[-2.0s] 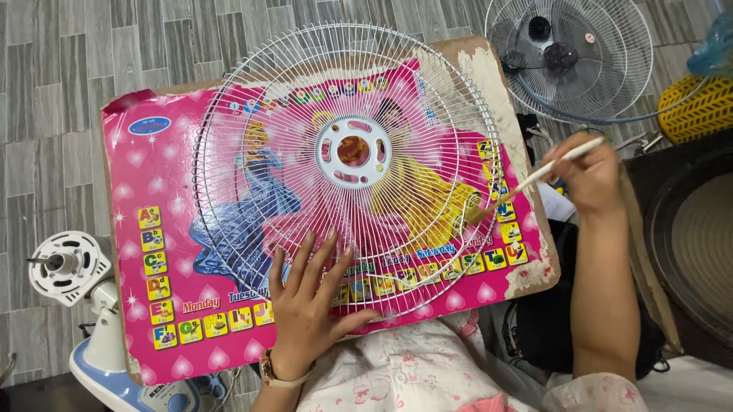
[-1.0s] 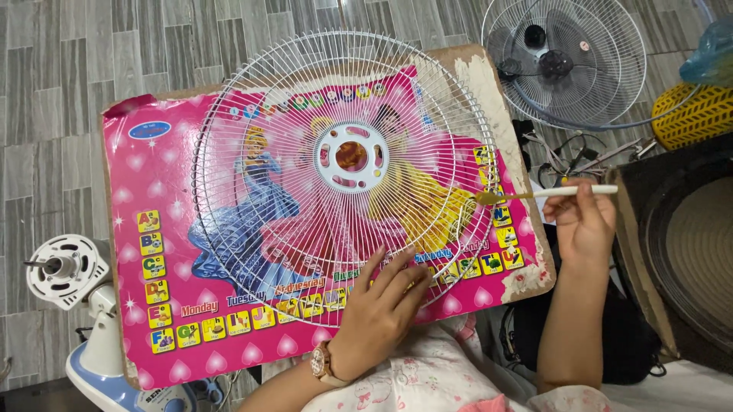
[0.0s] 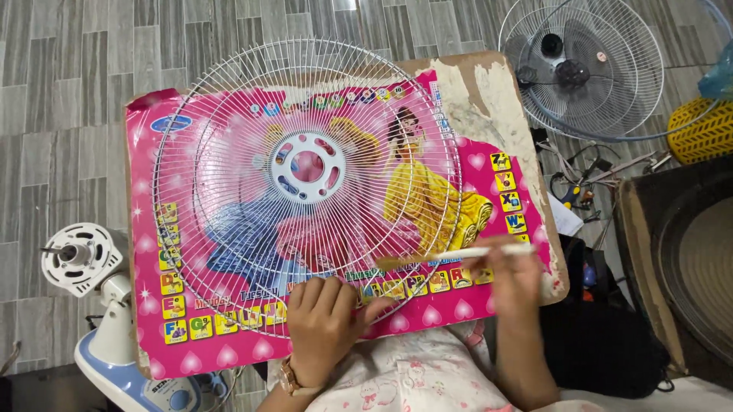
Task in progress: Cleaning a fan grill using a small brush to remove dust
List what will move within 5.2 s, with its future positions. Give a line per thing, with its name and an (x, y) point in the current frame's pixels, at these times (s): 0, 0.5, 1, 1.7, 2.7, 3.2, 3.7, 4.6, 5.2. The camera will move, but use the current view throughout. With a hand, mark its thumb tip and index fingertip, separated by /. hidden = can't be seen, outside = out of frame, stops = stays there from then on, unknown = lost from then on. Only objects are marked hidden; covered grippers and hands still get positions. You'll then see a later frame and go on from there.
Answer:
white wire fan grill: (307, 172) (360, 165) (362, 165) (363, 163) (364, 164) (364, 164) (365, 164) (364, 164) (344, 168)
small white-handled brush: (456, 255) (489, 248) (503, 245) (476, 278) (507, 264) (554, 239) (502, 261) (507, 247) (597, 245)
left hand: (394, 296)/(353, 299) (394, 301)/(363, 303) (400, 324)/(379, 271) (400, 320)/(379, 265) (401, 320)/(381, 265) (401, 319)/(382, 265) (398, 312)/(382, 265) (390, 302)/(381, 266) (340, 305)/(329, 308)
right hand: (500, 245)/(495, 237) (521, 252)/(510, 246) (529, 254)/(517, 246) (514, 268)/(503, 263) (547, 251)/(530, 252) (580, 236)/(567, 235) (543, 242)/(533, 240) (550, 233)/(539, 232) (654, 254)/(629, 249)

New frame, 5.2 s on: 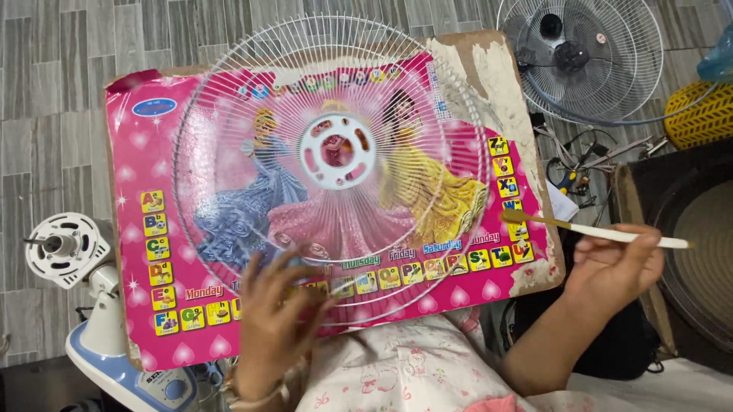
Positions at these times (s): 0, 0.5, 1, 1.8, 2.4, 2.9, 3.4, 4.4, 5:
white wire fan grill: (336, 157) (319, 153) (348, 157) stops
small white-handled brush: (594, 231) (478, 250) (534, 226) (471, 249) (462, 266) (473, 256) (518, 237) (537, 208) (472, 240)
left hand: (335, 297)/(323, 300) (408, 290)/(355, 219) (425, 306)/(379, 224) (379, 310)/(338, 243) (377, 309)/(339, 241) (378, 308)/(340, 240) stops
right hand: (652, 238)/(627, 234) (525, 233)/(514, 230) (552, 224)/(552, 222) (510, 230)/(507, 233) (498, 244)/(501, 236) (506, 244)/(503, 240) (537, 233)/(536, 229) (552, 206)/(554, 203) (496, 235)/(519, 230)

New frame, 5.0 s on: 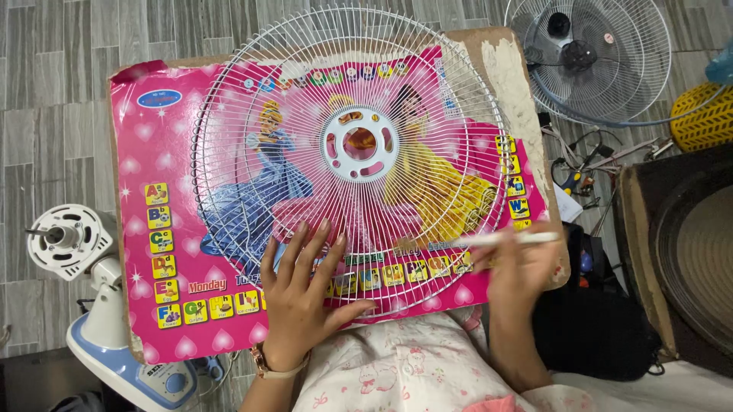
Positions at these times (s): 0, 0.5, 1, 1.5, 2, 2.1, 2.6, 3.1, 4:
small white-handled brush: (478, 240) (495, 232) (504, 234) (512, 242) (533, 237) (535, 227) (497, 230) (500, 237) (495, 225)
left hand: (381, 301)/(344, 236) (381, 300)/(344, 236) (381, 302)/(344, 237) (359, 310)/(331, 245) (316, 294)/(283, 276) (330, 293)/(294, 281) (386, 304)/(362, 291) (367, 318)/(331, 243) (396, 301)/(350, 236)
right hand: (502, 236)/(525, 231) (515, 233)/(536, 229) (528, 232)/(548, 229) (544, 238)/(566, 234) (568, 234)/(579, 222) (579, 235)/(580, 226) (556, 218)/(550, 218) (542, 226)/(538, 223) (542, 220)/(540, 215)

